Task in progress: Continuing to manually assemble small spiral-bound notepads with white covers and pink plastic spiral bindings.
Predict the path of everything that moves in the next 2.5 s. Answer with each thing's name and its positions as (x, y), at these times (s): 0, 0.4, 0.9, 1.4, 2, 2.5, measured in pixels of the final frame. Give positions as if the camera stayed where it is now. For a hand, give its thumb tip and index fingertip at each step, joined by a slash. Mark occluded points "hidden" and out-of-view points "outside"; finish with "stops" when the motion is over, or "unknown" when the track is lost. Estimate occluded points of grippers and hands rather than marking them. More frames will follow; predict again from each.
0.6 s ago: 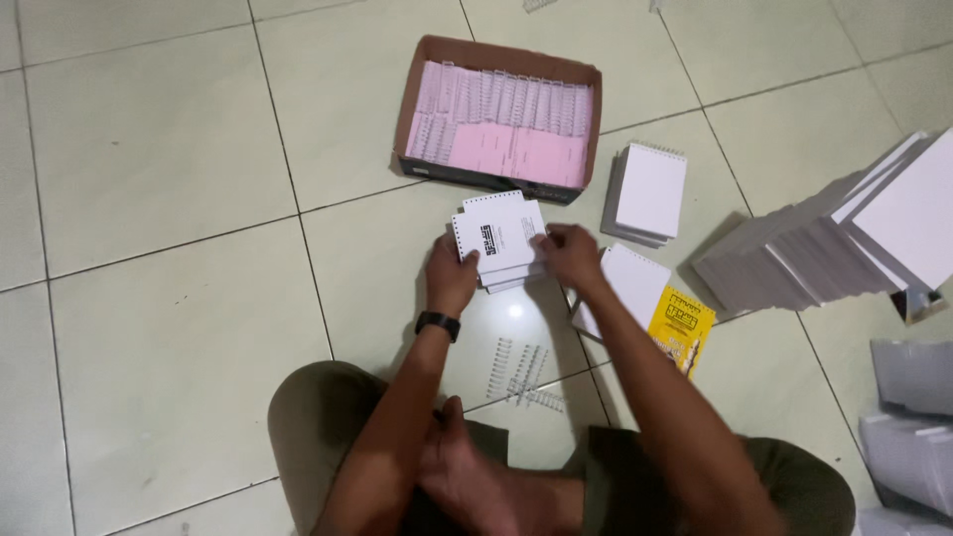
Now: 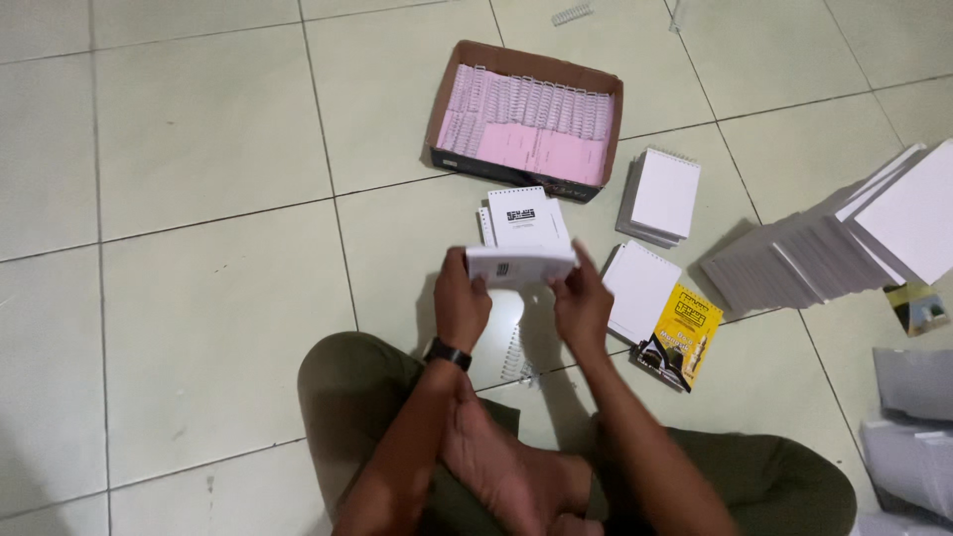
white punched notepad pages with black logo: (520, 265) (511, 291) (538, 312) (574, 342) (570, 340) (576, 349)
yellow and black printed notepad cover: (679, 338) (679, 338) (679, 338) (679, 338) (682, 338) (685, 363)
left hand: (480, 277)/(470, 251) (472, 297)/(468, 276) (499, 310)/(492, 291) (560, 347)/(549, 333) (565, 335)/(556, 326) (570, 344)/(564, 331)
right hand: (552, 284)/(572, 248) (541, 308)/(549, 290) (555, 341)/(564, 325) (580, 385)/(587, 372) (678, 382)/(672, 364) (704, 396)/(689, 379)

